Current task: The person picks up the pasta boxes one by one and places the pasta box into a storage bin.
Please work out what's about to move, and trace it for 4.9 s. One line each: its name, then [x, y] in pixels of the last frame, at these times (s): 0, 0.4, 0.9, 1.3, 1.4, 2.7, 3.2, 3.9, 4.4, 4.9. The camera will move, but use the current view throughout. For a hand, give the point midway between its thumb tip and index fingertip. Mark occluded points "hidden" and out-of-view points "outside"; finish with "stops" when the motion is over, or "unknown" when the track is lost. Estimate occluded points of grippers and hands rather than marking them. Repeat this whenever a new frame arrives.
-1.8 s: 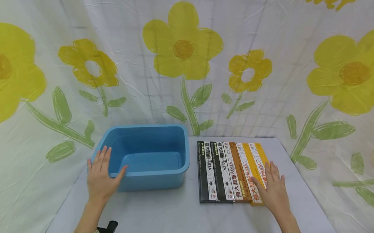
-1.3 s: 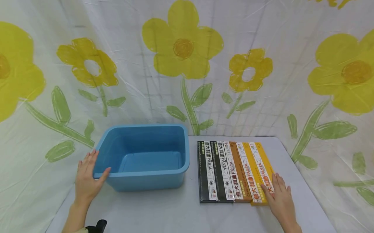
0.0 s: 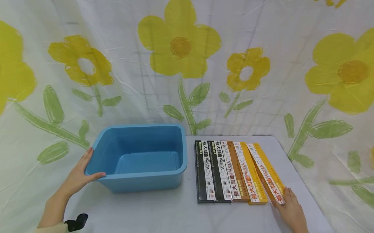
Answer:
yellow pasta box: [267, 172] [266, 169] [268, 169] [270, 168] [271, 166] [250, 157] [233, 157] [205, 158] [179, 153] [163, 156]
right hand: [276, 194] [277, 191] [279, 189] [283, 187] [284, 186] [266, 174] [254, 172] [228, 167] [204, 160] [188, 156]

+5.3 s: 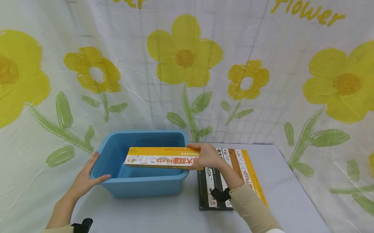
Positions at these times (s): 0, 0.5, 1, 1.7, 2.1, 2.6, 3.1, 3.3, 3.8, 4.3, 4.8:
yellow pasta box: [164, 157] [152, 165] [150, 169] [146, 170] [147, 170] [145, 170] [145, 170] [146, 172] [148, 176] stops
right hand: [184, 158] [169, 160] [161, 164] [152, 165] [154, 164] [156, 164] [157, 163] [158, 165] [169, 154] [205, 160] [241, 166]

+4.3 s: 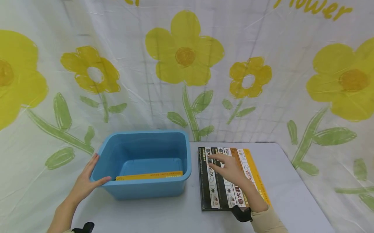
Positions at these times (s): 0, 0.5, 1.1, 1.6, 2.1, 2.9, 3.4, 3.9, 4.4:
yellow pasta box: [254, 176] [254, 176] [254, 176] [252, 178] [256, 178] [257, 176] [262, 172] [261, 167] [249, 165]
right hand: [206, 161] [244, 167] [257, 184] [260, 199] [265, 202] [265, 199] [271, 194] [272, 190] [263, 185]

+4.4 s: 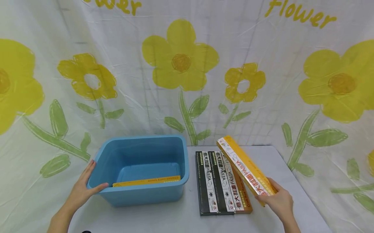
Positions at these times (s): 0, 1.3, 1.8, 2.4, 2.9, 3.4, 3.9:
yellow pasta box: [246, 167] [220, 160] [207, 158] [193, 157] [184, 156] [172, 159] [161, 158]
right hand: [260, 187] [239, 177] [229, 173] [215, 169] [206, 165] [196, 164] [183, 158]

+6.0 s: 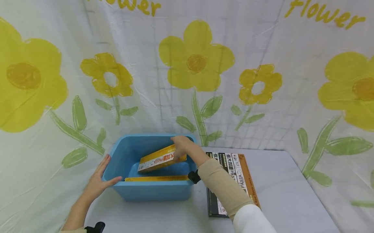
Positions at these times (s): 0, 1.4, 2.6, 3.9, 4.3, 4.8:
yellow pasta box: [162, 159] [159, 168] stops
brown pasta box: [244, 177] [244, 177] [244, 177] [248, 184] stops
right hand: [171, 153] [168, 152] [242, 178] [257, 210] [255, 209] [259, 207]

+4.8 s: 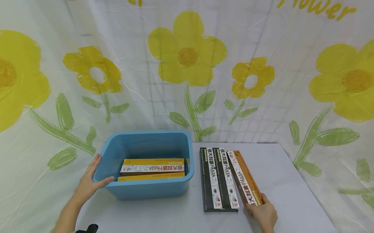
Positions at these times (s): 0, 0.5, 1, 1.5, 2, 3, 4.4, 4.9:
brown pasta box: [245, 178] [250, 172] [253, 165] [245, 160] [227, 156] [185, 159] [153, 169] [147, 171]
right hand: [253, 200] [259, 193] [263, 186] [257, 179] [242, 173] [207, 159] [170, 163] [161, 164]

